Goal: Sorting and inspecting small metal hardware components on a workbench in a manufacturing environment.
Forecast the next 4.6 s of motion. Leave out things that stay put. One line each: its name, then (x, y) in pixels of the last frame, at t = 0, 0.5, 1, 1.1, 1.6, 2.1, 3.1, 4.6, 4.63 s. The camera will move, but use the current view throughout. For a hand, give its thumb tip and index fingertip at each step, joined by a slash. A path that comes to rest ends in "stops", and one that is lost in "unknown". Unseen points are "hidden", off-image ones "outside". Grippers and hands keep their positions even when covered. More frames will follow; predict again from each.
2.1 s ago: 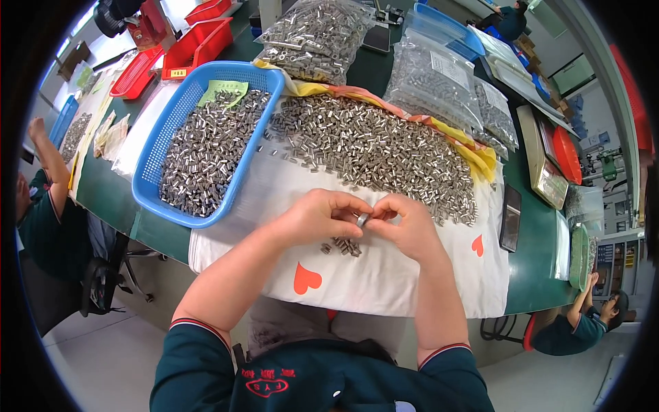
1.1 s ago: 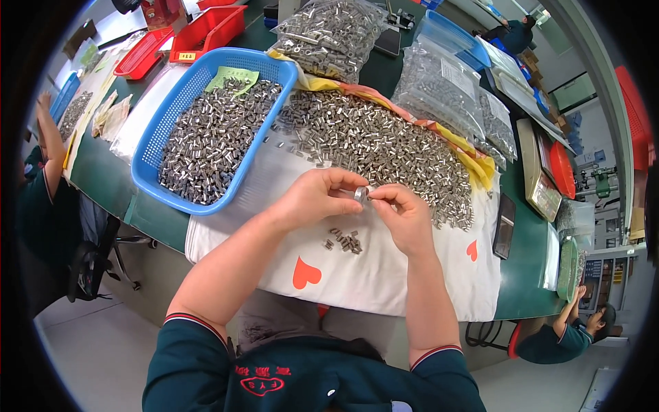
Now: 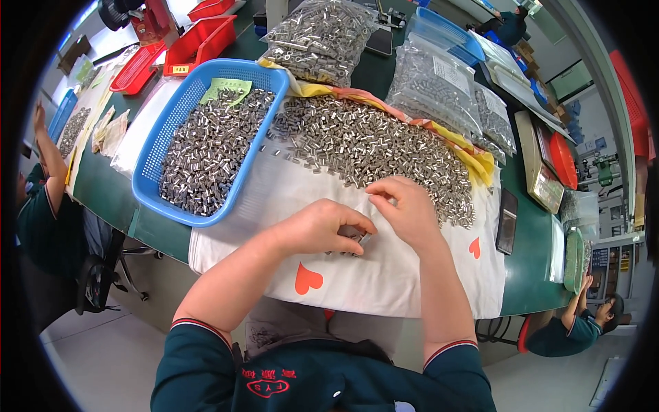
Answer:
silver ring gauge: (364, 239) (364, 244) (365, 239) (364, 234) (359, 201) (361, 208) (360, 203) (364, 242) (365, 243)
left hand: (359, 251)/(371, 228) (355, 258)/(371, 239) (359, 254)/(371, 234) (357, 250)/(369, 231) (357, 213)/(363, 191) (359, 219)/(364, 197) (358, 219)/(365, 197) (358, 256)/(369, 235) (359, 257)/(370, 235)
right hand: (376, 197)/(374, 191) (366, 195)/(364, 191) (369, 194)/(366, 190) (371, 196)/(368, 191) (371, 208)/(371, 202) (372, 213)/(373, 207) (378, 203)/(378, 200) (375, 192)/(375, 192) (375, 192)/(375, 192)

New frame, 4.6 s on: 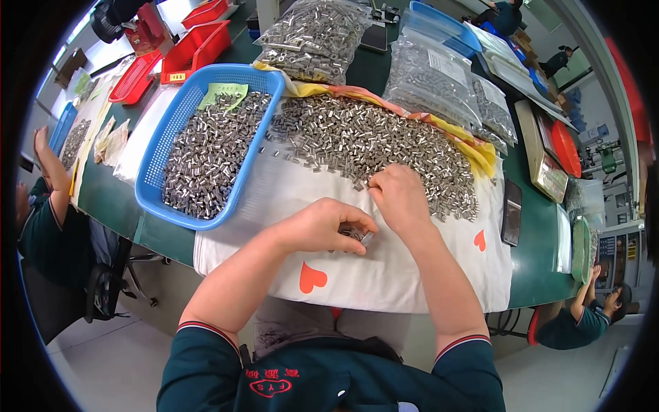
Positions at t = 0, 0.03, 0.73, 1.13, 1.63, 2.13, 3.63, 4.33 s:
silver ring gauge: (367, 238) (368, 238) (360, 198) (360, 204) (366, 242) (365, 224) (366, 234) (358, 195)
left hand: (361, 253)/(371, 230) (361, 253)/(372, 231) (358, 211)/(362, 189) (357, 217)/(364, 195) (357, 255)/(369, 233) (359, 238)/(368, 216) (361, 247)/(372, 224) (359, 207)/(362, 187)
right hand: (375, 187)/(375, 187) (376, 188)/(376, 187) (369, 207)/(371, 201) (372, 211)/(374, 205) (369, 192)/(369, 187) (378, 187)/(378, 185) (373, 192)/(374, 187) (373, 203)/(370, 195)

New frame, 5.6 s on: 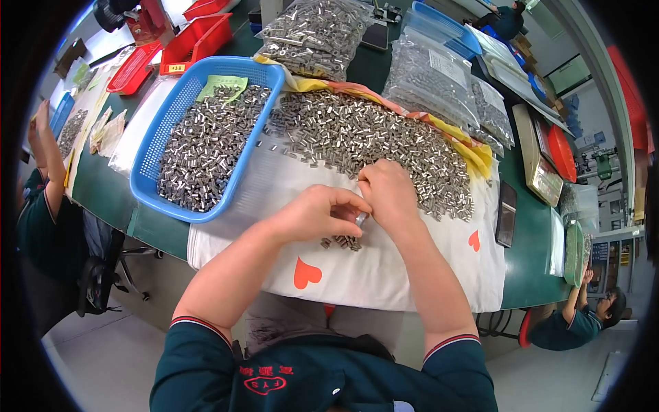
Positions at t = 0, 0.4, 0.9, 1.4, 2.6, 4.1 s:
silver ring gauge: (361, 218) (357, 194) (356, 198) (363, 235) (354, 196) (353, 190)
left hand: (356, 234)/(365, 212) (352, 207)/(357, 185) (353, 210)/(357, 190) (356, 250)/(365, 227) (351, 210)/(357, 189) (352, 202)/(357, 179)
right hand: (363, 182)/(365, 180) (368, 202)/(369, 196) (369, 206)/(369, 200) (361, 182)/(359, 176) (365, 204)/(366, 199) (362, 197)/(364, 191)

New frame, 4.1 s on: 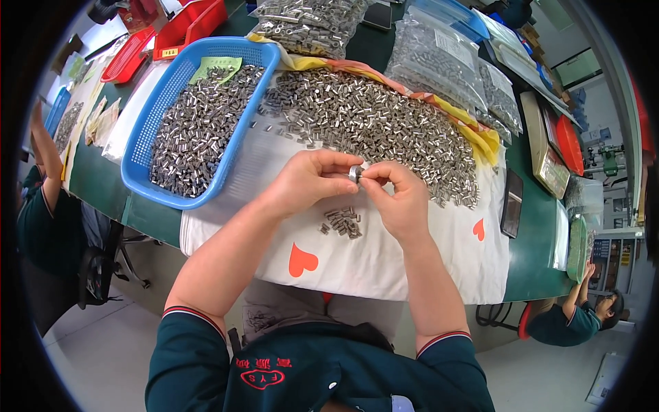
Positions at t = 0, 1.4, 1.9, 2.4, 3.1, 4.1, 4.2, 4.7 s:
silver ring gauge: (354, 174) (355, 171) (355, 176) (359, 184) (357, 181) (354, 174) (353, 178) (364, 217)
small metal sleeve: hidden hidden hidden hidden (368, 169) (359, 177) (358, 181) hidden
left hand: (353, 186)/(359, 162) (352, 189)/(359, 165) (352, 189)/(357, 167) (354, 196)/(361, 174) (354, 196)/(362, 174) (351, 187)/(356, 165) (352, 190)/(358, 169) (356, 229)/(369, 205)
right hand: (364, 182)/(366, 174) (373, 178)/(374, 171) (366, 184)/(366, 178) (367, 185)/(369, 181) (374, 172)/(377, 169) (366, 182)/(366, 177) (369, 188)/(369, 183) (372, 167)/(374, 162)

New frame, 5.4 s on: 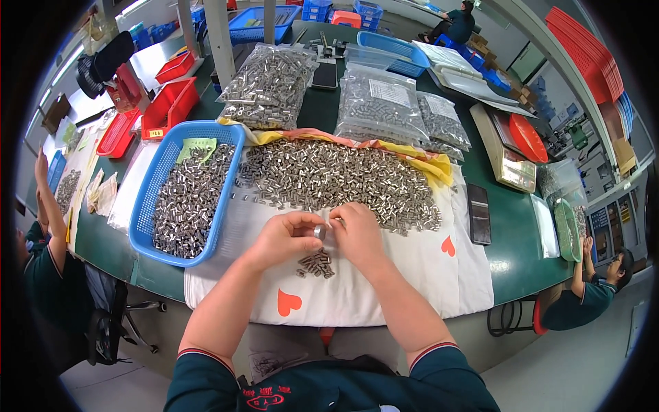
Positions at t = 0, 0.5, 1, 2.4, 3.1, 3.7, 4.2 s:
silver ring gauge: (319, 232) (323, 225) (324, 231) (324, 223) (330, 238) (344, 235) (341, 225)
left hand: (320, 247)/(327, 226) (321, 235)/(324, 216) (324, 240)/(328, 221) (322, 235)/(325, 214) (328, 250)/(332, 229) (340, 249)/(344, 227) (344, 241)/(345, 221)
right hand: (335, 220)/(334, 218) (332, 231)/(331, 226) (334, 234)/(334, 227) (333, 229)/(333, 223) (345, 226)/(346, 222) (362, 214)/(362, 211) (477, 171)/(499, 160)

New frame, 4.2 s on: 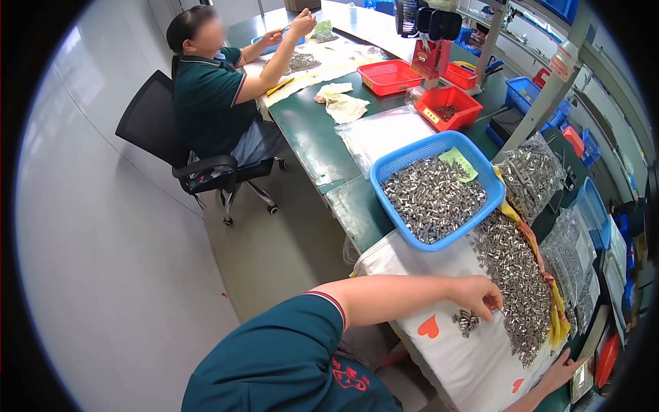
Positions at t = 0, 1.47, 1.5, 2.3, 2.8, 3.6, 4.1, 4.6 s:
silver ring gauge: (493, 310) (495, 307) (497, 308) (496, 309) (488, 316) (479, 317) (488, 299) (488, 301)
left hand: (486, 321)/(496, 310) (489, 316)/(498, 304) (488, 316)/(498, 305) (487, 318)/(497, 308) (478, 323)/(489, 314) (473, 325)/(483, 316) (481, 309)/(492, 297) (482, 307)/(492, 296)
right hand: (570, 350)/(585, 354) (559, 340)/(569, 342) (570, 342)/(586, 342) (597, 342)/(609, 333) (511, 302)/(514, 296) (498, 310)/(500, 309) (493, 308)/(496, 306) (490, 310)/(493, 306)

